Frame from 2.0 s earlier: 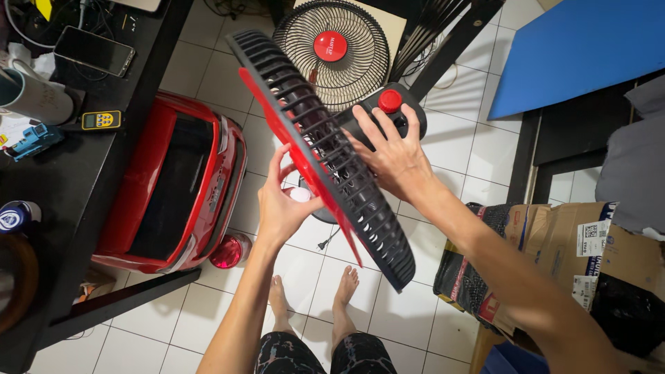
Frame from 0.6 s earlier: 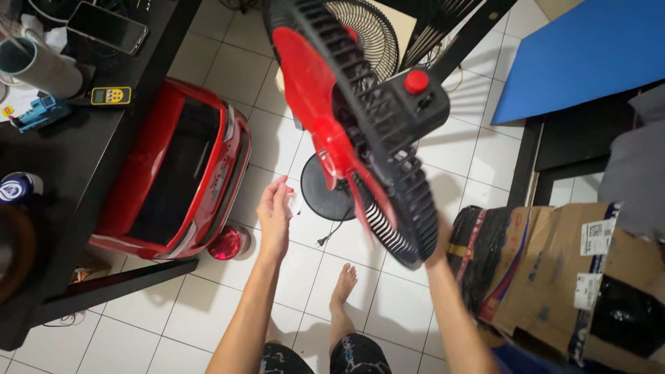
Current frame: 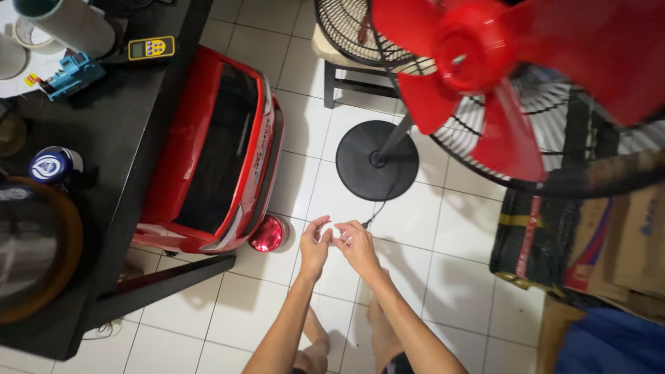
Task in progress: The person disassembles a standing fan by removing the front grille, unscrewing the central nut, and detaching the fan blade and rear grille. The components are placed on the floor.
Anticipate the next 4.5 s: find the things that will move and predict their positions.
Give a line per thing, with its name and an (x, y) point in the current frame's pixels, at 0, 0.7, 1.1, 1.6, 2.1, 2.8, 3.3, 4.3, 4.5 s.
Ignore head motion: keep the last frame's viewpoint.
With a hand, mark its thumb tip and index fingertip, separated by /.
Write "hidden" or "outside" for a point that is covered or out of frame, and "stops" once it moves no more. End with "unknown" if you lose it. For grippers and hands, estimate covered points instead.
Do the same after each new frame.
white blade cap nut: (330, 232) (367, 174) (365, 184) (366, 187) stops
red fan blade: (473, 50) (473, 50) (473, 50) (473, 50) (473, 50) (515, 47) (479, 59) (488, 63) (389, 121)
left hand: (330, 231)/(327, 218) (351, 189)/(348, 183) (357, 190)/(355, 183) (396, 145)/(391, 126) (541, 99)/(458, 46) (568, 93)/outside (525, 93)/(462, 10) (529, 96)/(476, 20) (452, 138)/(369, 66)
right hand: (335, 238)/(336, 224) (367, 175)/(372, 172) (365, 181)/(370, 176) (420, 179)/(423, 169) (605, 199)/(628, 163) outside (531, 60)/(499, 19) (544, 86)/(517, 17) (544, 44)/(548, 23)

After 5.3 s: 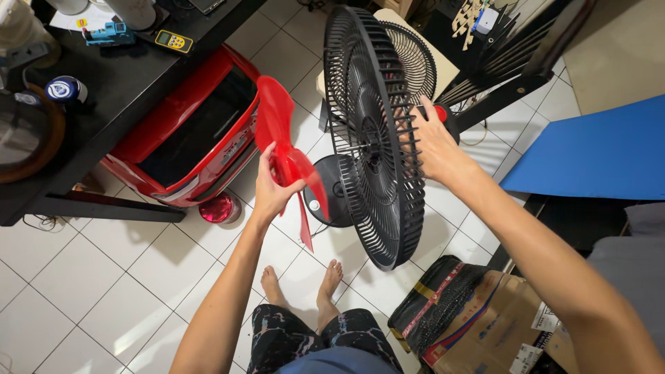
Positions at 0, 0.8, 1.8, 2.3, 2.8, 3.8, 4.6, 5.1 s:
red fan blade: (286, 161) (248, 201) (300, 187) (291, 189) (273, 192) stops
black rear fan grille: (374, 140) (374, 140) (374, 140) (374, 140) (374, 140) (374, 140) (388, 142) (368, 140)
left hand: (306, 182)/(274, 143) (255, 225)/(251, 180) (301, 220)/(296, 201) (304, 219)/(298, 203) (294, 201)/(286, 189) (351, 178)/(341, 154) (434, 232)/(396, 169) (417, 222)/(397, 205)
right hand: (401, 157)/(389, 130) (341, 254)/(342, 249) (322, 208)/(321, 200) (306, 212)/(309, 206) (302, 199)/(298, 195) (506, 137)/(499, 116) (410, 186)/(387, 111) (408, 183)/(379, 116)

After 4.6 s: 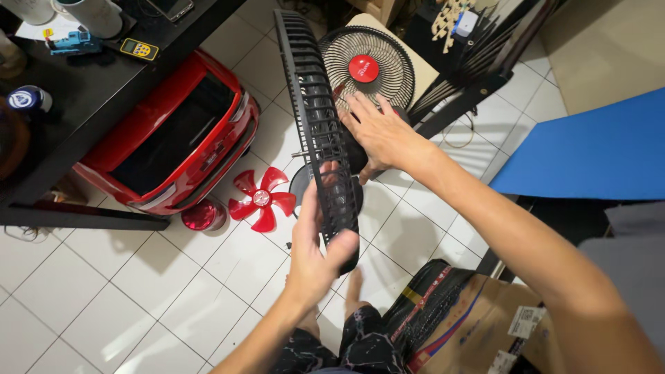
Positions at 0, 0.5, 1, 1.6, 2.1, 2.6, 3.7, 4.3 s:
black rear fan grille: (320, 140) (309, 139) (295, 125) stops
left hand: (354, 234)/(329, 167) (356, 223)/(335, 205) (274, 182)/(261, 158) (319, 152)/(309, 123) (317, 130)/(311, 150) (312, 151)/(298, 110) (292, 121)/(299, 116) (311, 143)/(307, 123)
right hand: (367, 185)/(342, 108) (365, 182)/(335, 113) (349, 171)/(336, 137) (368, 153)/(364, 140) (365, 151)/(354, 135) (361, 155)/(347, 135) (359, 150)/(346, 131) (362, 155)/(343, 130)

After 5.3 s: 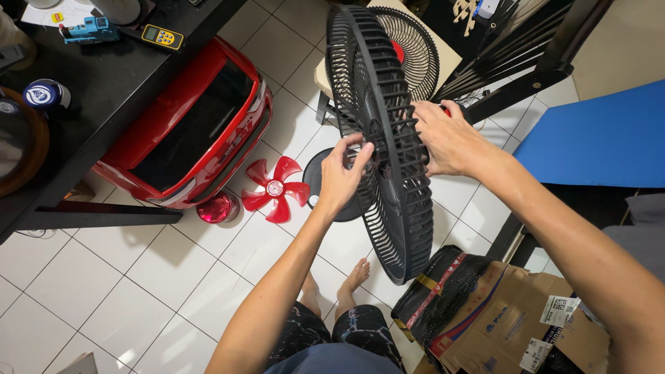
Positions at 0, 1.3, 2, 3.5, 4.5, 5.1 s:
black rear fan grille: (381, 145) (381, 145) (381, 145) (298, 145) (291, 181) (286, 195)
black grille lock ring: (361, 154) (348, 150) hidden (298, 249) (262, 252) (259, 259)
left hand: (371, 148)/(362, 137) (356, 147)/(354, 132) (352, 196)/(341, 191) (299, 231)/(307, 228) (262, 236)/(260, 243) (257, 244)/(258, 249)
right hand: (419, 175)/(413, 131) (418, 181)/(405, 123) (420, 179)/(410, 124) (419, 184)/(400, 103) (336, 239)/(336, 222) (317, 215)/(328, 211)

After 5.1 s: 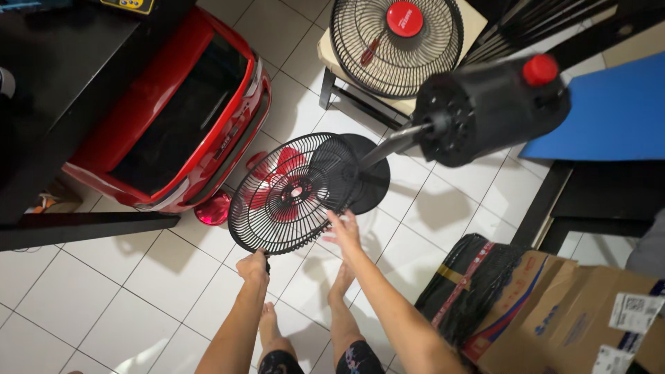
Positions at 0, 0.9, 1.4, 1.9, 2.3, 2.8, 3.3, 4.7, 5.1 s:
black rear fan grille: (292, 193) (301, 257) (290, 262) (268, 271) stops
black grille lock ring: (266, 266) (293, 238) (304, 227) (323, 215) (323, 212) (316, 216) (308, 220) stops
black fan stand with motor: (488, 109) (488, 109) (488, 109) (488, 109) (488, 109) (488, 109) (488, 109) (452, 127) (429, 128)
left hand: (263, 250)/(264, 255) (265, 256)/(263, 264) (303, 218)/(301, 215) (317, 212)/(318, 209) (319, 217)/(322, 210) (321, 224)/(324, 217) (374, 203)/(382, 185) (439, 169)/(414, 143) (416, 154)/(402, 151)
right hand: (329, 213)/(340, 208) (322, 294)/(332, 285) (306, 305)/(314, 292) (326, 300)/(331, 298) (336, 243)/(336, 235) (341, 230)/(345, 219) (424, 217)/(424, 188) (578, 96)/(535, 91) (489, 152)/(478, 138)

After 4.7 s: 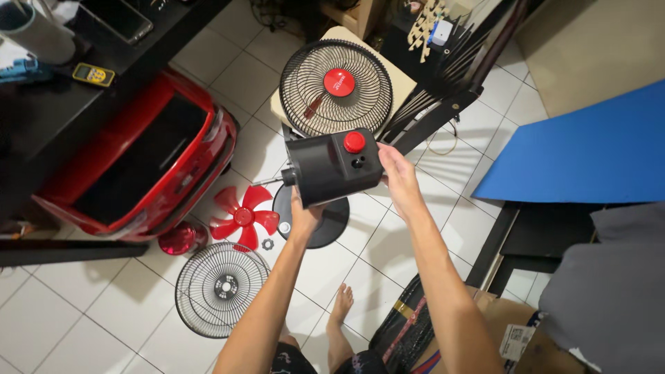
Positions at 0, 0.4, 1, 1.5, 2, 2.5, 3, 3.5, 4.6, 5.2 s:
black fan stand with motor: (332, 166) (334, 164) (368, 153) (375, 160) (395, 156) (401, 146) (273, 154) (197, 203) (267, 160) (289, 165)
left hand: (331, 194)/(314, 176) (323, 183)/(317, 181) (330, 187)/(321, 169) (332, 184)/(331, 175) (334, 170)/(331, 160) (347, 182)/(335, 158) (300, 184)/(299, 177) (233, 180)/(230, 167) (277, 161)/(278, 146) (297, 164)/(294, 153)
right hand: (383, 151)/(370, 146) (374, 182)/(366, 172) (338, 185)/(337, 177) (329, 191)/(332, 189) (332, 187)/(335, 181) (333, 195)/(333, 186) (309, 199)/(320, 193) (282, 201)/(289, 185) (292, 225)/(299, 213) (295, 232)/(303, 235)

